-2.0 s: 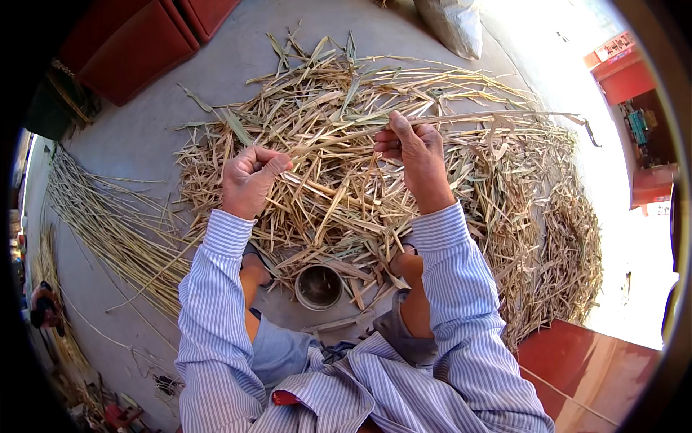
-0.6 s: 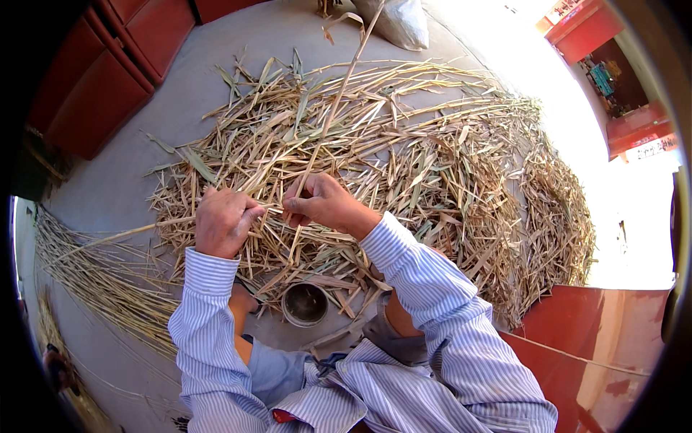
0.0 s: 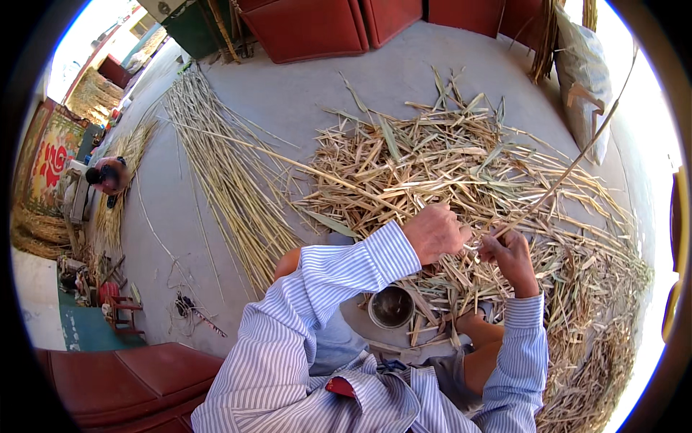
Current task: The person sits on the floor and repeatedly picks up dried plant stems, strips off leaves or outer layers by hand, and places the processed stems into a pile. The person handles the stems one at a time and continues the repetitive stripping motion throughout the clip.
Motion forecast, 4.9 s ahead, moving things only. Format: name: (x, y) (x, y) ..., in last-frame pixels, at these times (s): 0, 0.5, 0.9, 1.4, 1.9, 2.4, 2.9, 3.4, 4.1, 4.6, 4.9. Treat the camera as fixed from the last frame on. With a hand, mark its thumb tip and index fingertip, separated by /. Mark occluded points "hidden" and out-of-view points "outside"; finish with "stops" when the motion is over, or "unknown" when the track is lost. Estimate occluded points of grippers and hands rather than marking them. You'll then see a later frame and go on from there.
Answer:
thin dried reed stem: (309, 170) (254, 170) hidden hidden hidden hidden hidden hidden hidden hidden hidden
long dried leaf sheath: (585, 149) (567, 210) hidden hidden hidden hidden hidden hidden hidden hidden hidden
slender dried reed stem: hidden hidden hidden hidden hidden hidden hidden (514, 220) (574, 218) (562, 243) (585, 250)
handful of dried leaf scraps: hidden hidden hidden hidden (453, 245) (478, 254) (552, 263) hidden hidden hidden hidden
left hand: (459, 253)/(451, 238) (420, 266)/(412, 250) (253, 184)/(251, 185) (381, 284)/(377, 270) (400, 312)/(399, 302) (391, 313)/(394, 310) (382, 319)/(387, 312) (382, 322)/(384, 319) (508, 229)/(519, 216) (499, 210)/(492, 200) (509, 220)/(504, 209)
right hand: (487, 238)/(487, 244) (506, 285)/(506, 291) (588, 339)/(584, 345) (542, 367)/(538, 371) (538, 257)/(543, 259) (472, 276)/(472, 261) (542, 276)/(545, 277) (495, 226)/(495, 220) (534, 199)/(535, 195) (569, 263)/(573, 255) (578, 237)/(568, 234)

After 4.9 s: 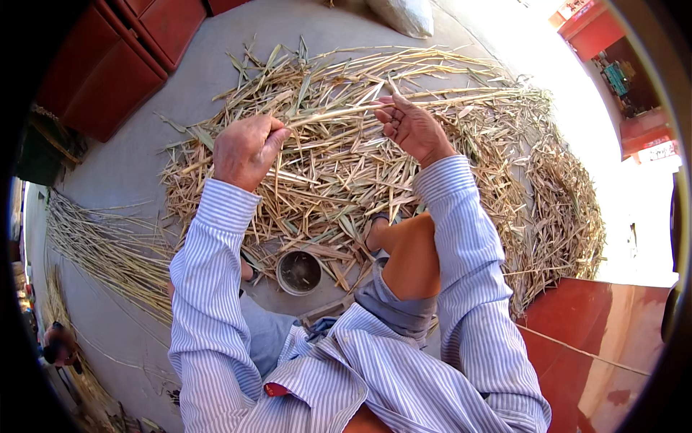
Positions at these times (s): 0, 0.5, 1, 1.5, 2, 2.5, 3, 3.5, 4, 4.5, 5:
slender dried reed stem: (405, 101) (374, 88) (361, 99) (352, 95) (343, 96) (333, 94) (299, 101) (304, 105) (305, 102) (305, 104) (290, 107)
left hand: (287, 133)/(276, 129) (272, 137)/(263, 128) (198, 117)/(190, 126) (271, 133)/(266, 126) (221, 119)/(216, 118) (252, 134)/(244, 138) (265, 124)/(255, 118) (239, 111)/(234, 113) (227, 113)/(218, 109) (264, 127)/(250, 128) (249, 131)/(240, 122)
right hand: (399, 97)/(387, 101) (359, 84)/(357, 94) (387, 82)/(385, 95) (375, 81)/(374, 86) (367, 81)/(365, 82) (343, 83)/(341, 87) (324, 85)/(321, 91) (339, 80)/(338, 92) (350, 78)/(348, 91) (318, 93)/(316, 100) (340, 89)/(337, 95)

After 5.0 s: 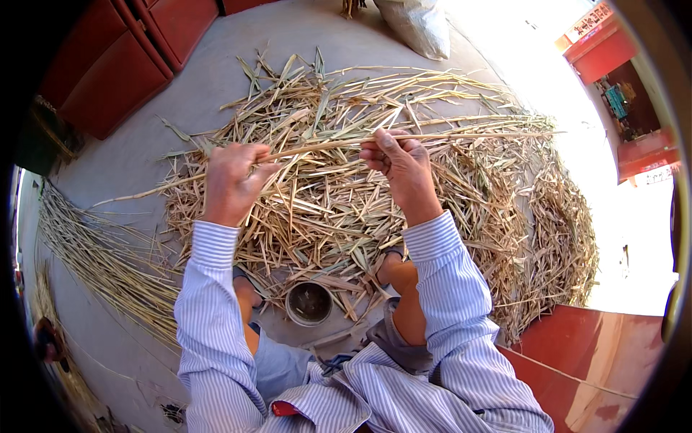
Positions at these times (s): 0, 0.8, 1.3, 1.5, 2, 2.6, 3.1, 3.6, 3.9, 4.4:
slender dried reed stem: (328, 145) (343, 142) (352, 141) (319, 157) (301, 160) (305, 160) (291, 158) (296, 161) (292, 162) (284, 174)
left hand: (277, 167)/(267, 154) (235, 147)/(218, 144) (249, 174)/(238, 169) (298, 172)/(286, 167) (281, 178)/(272, 170) (208, 156)/(203, 160) (266, 180)/(255, 169) (246, 193)/(234, 188) (261, 186)/(254, 184) (269, 183)/(263, 182)
right hand: (386, 131)/(379, 135) (390, 127)/(383, 132) (410, 124)/(403, 127) (358, 136)/(351, 138) (344, 135)/(335, 142) (342, 134)/(334, 146) (360, 122)/(352, 128) (350, 133)/(343, 136) (345, 134)/(339, 139) (328, 144)/(325, 149)

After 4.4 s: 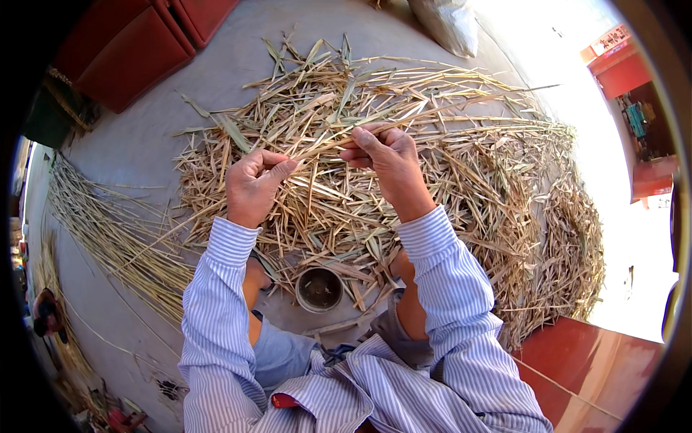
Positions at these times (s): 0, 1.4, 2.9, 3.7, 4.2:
slender dried reed stem: (311, 154) (307, 153) (294, 162) (303, 159) (311, 162)
left hand: (295, 163)/(288, 161) (272, 159)/(255, 149) (266, 153)/(253, 143) (323, 168)/(309, 164) (333, 158)/(325, 153)
right hand: (361, 127)/(355, 133) (355, 128)/(349, 130) (375, 124)/(364, 125) (394, 120)/(387, 121) (369, 139)/(363, 144)

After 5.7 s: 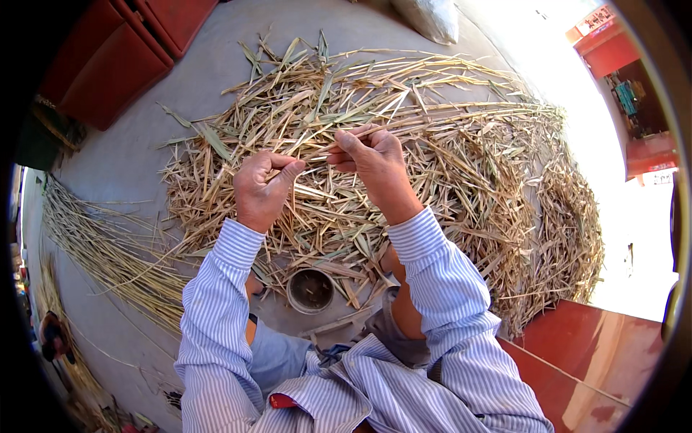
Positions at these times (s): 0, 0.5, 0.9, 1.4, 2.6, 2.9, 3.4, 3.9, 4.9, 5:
slender dried reed stem: (276, 169) (273, 173) (255, 169) (244, 182) (232, 191) (168, 222) (131, 219) (64, 248) hidden hidden
left hand: (302, 166)/(292, 164) (246, 145)/(230, 143) (261, 165)/(254, 164) (298, 154)/(290, 149) (267, 181)/(259, 177) (245, 186)/(242, 184) (242, 190)/(240, 186) (128, 227)/(128, 223) (270, 259)/(261, 247) (271, 259)/(263, 245)
right hand: (343, 129)/(341, 141) (335, 129)/(334, 138) (361, 115)/(354, 121) (330, 137)/(319, 144) (361, 119)/(356, 122) (422, 119)/(418, 124) (438, 150)/(438, 157) (211, 270)/(213, 247) (361, 164)/(362, 163) (355, 159)/(356, 157)

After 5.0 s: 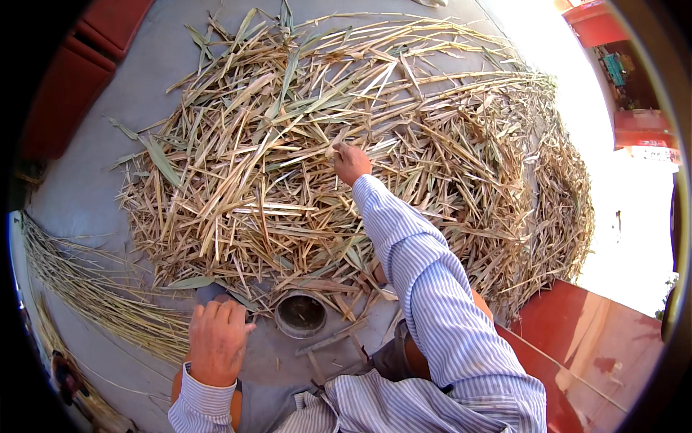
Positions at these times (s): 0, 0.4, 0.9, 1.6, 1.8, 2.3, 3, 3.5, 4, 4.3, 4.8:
thick dried reed stalk: (387, 111) (387, 111) (405, 110) (491, 66) (483, 112) (379, 214) (330, 206) (283, 249) (313, 197) (299, 174) (332, 208)
left hand: (254, 330)/(240, 316) (262, 328)/(249, 304) (274, 331)/(263, 307) (270, 305)/(259, 293) (308, 295)/(297, 284) (195, 289)/(167, 282) (154, 289)/(128, 283) (211, 259)/(181, 246) (97, 259)/(106, 258) (41, 311)/(54, 300) (174, 267)/(154, 251)
right hand: (337, 154)/(338, 151) (358, 157)/(367, 161) (351, 142)/(356, 148) (456, 55)/(447, 57) (409, 99)/(403, 96) (419, 126)/(403, 126) (482, 106)/(463, 107) (370, 144)/(349, 159) (380, 140)/(360, 157) (402, 117)/(383, 133) (423, 110)/(403, 123)

